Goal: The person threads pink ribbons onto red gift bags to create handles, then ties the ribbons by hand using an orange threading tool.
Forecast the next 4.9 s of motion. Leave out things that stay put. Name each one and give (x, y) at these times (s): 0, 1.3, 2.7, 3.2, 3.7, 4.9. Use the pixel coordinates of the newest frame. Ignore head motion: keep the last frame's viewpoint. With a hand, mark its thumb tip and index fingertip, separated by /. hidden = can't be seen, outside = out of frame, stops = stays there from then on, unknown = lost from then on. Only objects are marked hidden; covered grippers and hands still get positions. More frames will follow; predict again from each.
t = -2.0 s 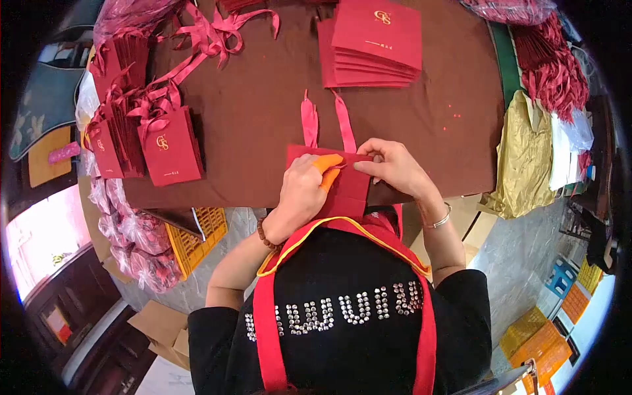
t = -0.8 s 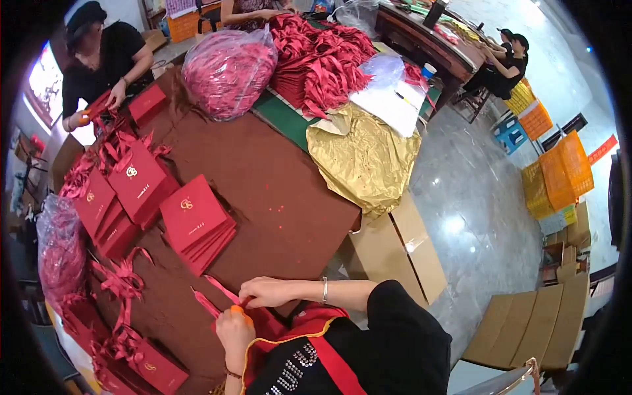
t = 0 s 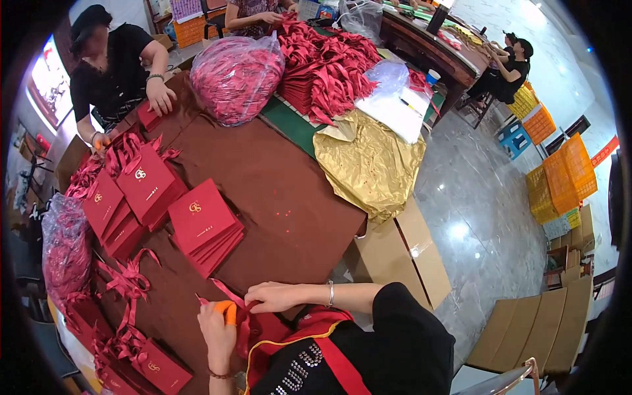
red gift bag with gold logo: (259, 328) (253, 336) (250, 337) (254, 339) (252, 332) (155, 370)
pink satin ribbon: (227, 293) (266, 339) (265, 336) (261, 337) (237, 300) (146, 357)
left hand: (234, 310)/(231, 306) (247, 313)/(249, 315) (215, 304)/(211, 298) (240, 299)/(235, 302) (187, 273)/(184, 261) (165, 365)/(151, 367)
right hand: (253, 314)/(250, 308) (260, 317)/(259, 311) (267, 325)/(254, 310) (267, 325)/(255, 310) (269, 316)/(256, 301) (250, 249)/(247, 243)

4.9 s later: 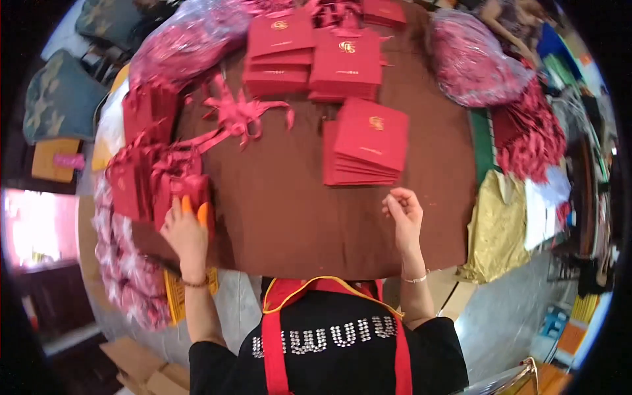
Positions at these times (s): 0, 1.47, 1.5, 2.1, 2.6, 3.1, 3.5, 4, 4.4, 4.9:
red gift bag with gold logo: (373, 133) (334, 232) (334, 233) (331, 234) (321, 252) (333, 255) (335, 258) (335, 258) (334, 259) (328, 260)
pink satin ribbon: hidden (269, 167) (270, 171) (271, 164) (268, 187) (269, 188) (269, 196) (273, 199) (270, 205) (274, 195)
left hand: (199, 207)/(183, 197) (257, 212)/(268, 210) (253, 221)/(264, 218) (281, 197)/(279, 191) (302, 229)/(303, 222) (303, 237)/(304, 229) (315, 238)/(318, 226) (316, 239)/(320, 214) (319, 241)/(326, 225) (319, 229)/(320, 226)
right hand: (389, 199)/(390, 192) (369, 220)/(375, 209) (367, 216)/(371, 204) (336, 212)/(336, 196) (327, 240)/(330, 225) (336, 233)/(335, 227) (338, 230)/(330, 228) (338, 233)/(331, 227) (337, 237)/(333, 230) (333, 245)/(334, 237)

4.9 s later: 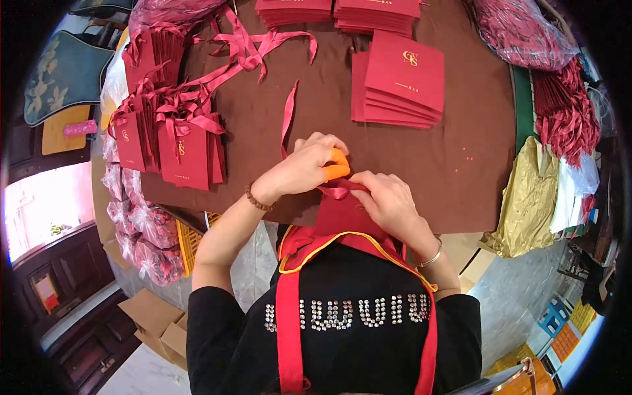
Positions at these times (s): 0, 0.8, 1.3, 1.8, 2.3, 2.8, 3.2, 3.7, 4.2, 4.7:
red gift bag with gold logo: (348, 210) (345, 210) (341, 210) (342, 206) (359, 202) (357, 205) (332, 202) (338, 203) stops
pink satin ribbon: (287, 133) (289, 129) (297, 176) (310, 173) (308, 156) (290, 157) (316, 170) (321, 166) (297, 187) (299, 190)
left hand: (339, 173)/(340, 170) (331, 173)/(342, 173) (345, 190)/(354, 196) (365, 148)/(367, 148) (303, 103)/(289, 101) (234, 113)/(234, 106) (323, 177)/(328, 161) (341, 183)/(347, 172) (347, 188)/(349, 180) (343, 193)/(346, 187)
right hand: (355, 192)/(356, 184) (351, 197)/(358, 189) (352, 201)/(359, 200) (353, 194)/(361, 184) (383, 194)/(392, 177) (385, 203)/(393, 185) (357, 194)/(359, 176) (368, 188)/(368, 186) (367, 185)/(366, 183) (364, 191)/(365, 186)

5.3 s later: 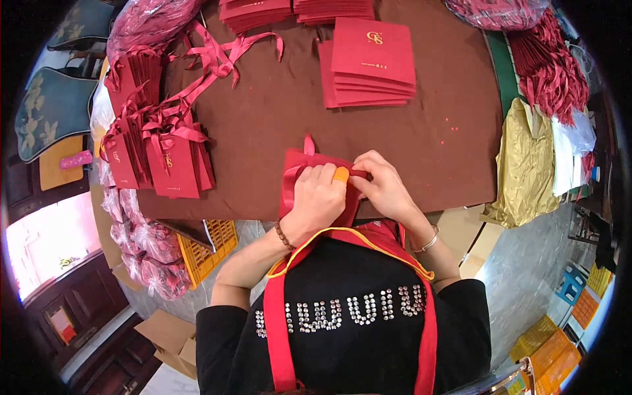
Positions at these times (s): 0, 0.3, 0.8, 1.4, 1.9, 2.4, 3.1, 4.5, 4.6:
red gift bag with gold logo: (322, 192) (325, 197) (313, 203) stops
pink satin ribbon: (289, 186) (300, 173) (308, 225) (308, 226) (307, 226) (305, 224) (306, 223) (310, 216) (308, 215)
left hand: (336, 185)/(339, 175) (328, 180)/(332, 173) (323, 168)/(322, 168) (328, 173)/(330, 178) (327, 169)/(327, 175) (326, 172)/(331, 178) (325, 173)/(332, 180) (326, 148)/(323, 152) (326, 146)/(323, 150)
right hand: (353, 178)/(353, 173) (349, 181)/(350, 173) (343, 189)/(343, 180) (345, 187)/(345, 176) (342, 194)/(348, 179) (338, 191)/(346, 179) (339, 185)/(345, 177) (345, 188)/(346, 177) (344, 188)/(345, 177)

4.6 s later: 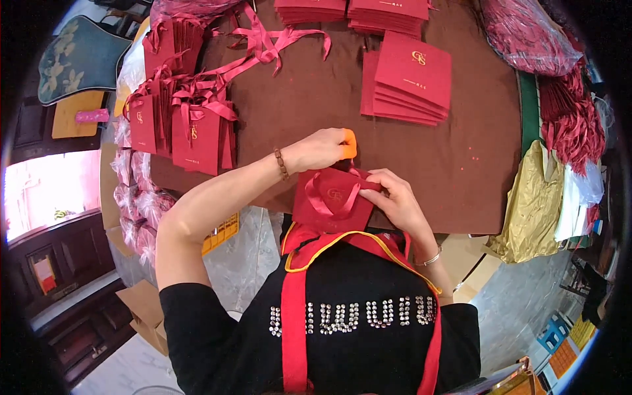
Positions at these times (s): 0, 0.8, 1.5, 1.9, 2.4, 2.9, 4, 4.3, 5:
red gift bag with gold logo: (333, 201) (335, 171) (356, 173) (353, 175) (352, 171) (355, 181) (354, 197) (355, 197) (339, 200)
pink satin ribbon: (331, 212) (370, 138) (348, 115) (388, 149) stops
pink satin ribbon: (301, 36) (301, 36) (301, 36) (285, 43) (280, 85) (286, 106) (290, 118) (291, 113) (285, 112)
left hand: (353, 151)/(349, 155) (329, 136)/(343, 123) (318, 114)/(319, 104) (319, 68)/(332, 59) (299, 141)/(301, 135) (322, 159)/(325, 150) (335, 178)/(332, 172) (336, 177)/(336, 171) (339, 167)/(339, 164)
right hand: (364, 195)/(366, 184) (366, 187)/(377, 161) (386, 169)/(386, 163) (371, 172)/(370, 166) (356, 152)/(352, 140) (361, 155)/(362, 143) (355, 175)/(353, 162) (355, 174)/(353, 162) (348, 181)/(349, 171)

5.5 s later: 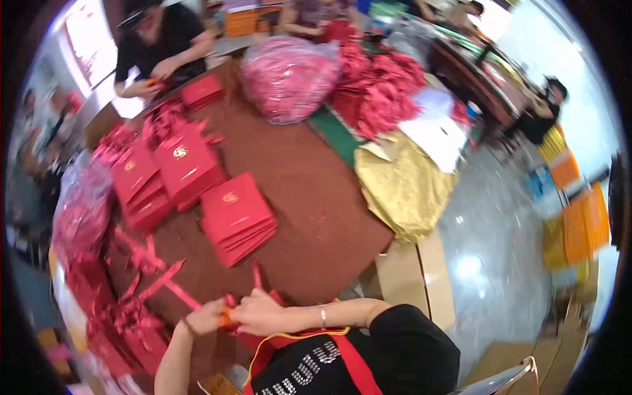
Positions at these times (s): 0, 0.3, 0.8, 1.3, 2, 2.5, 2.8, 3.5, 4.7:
red gift bag with gold logo: (259, 326) (263, 316) (271, 325) (272, 325) (275, 312) (278, 313) (278, 312) (267, 315) (270, 304)
pink satin ribbon: (258, 276) (258, 276) (258, 276) (258, 276) (258, 276) (273, 270) (272, 269) (263, 271) (253, 275)
pink satin ribbon: (183, 294) (187, 284) (195, 300) (240, 336) (226, 327) (220, 322) (210, 321) (204, 318) (250, 313)
left hand: (235, 318)/(235, 316) (235, 317)/(238, 314) (244, 307)/(239, 298) (246, 293)/(247, 293) (198, 290)/(191, 290) (180, 294)/(166, 278) (179, 294)/(169, 272) (158, 313)/(153, 296) (289, 304)/(286, 295)
right hand: (240, 330)/(242, 320) (245, 326)/(243, 319) (250, 320)/(248, 314) (258, 317)/(258, 309) (287, 286)/(283, 277) (293, 292)/(292, 279) (295, 292)/(293, 282) (276, 301)/(270, 289) (288, 285)/(283, 281)

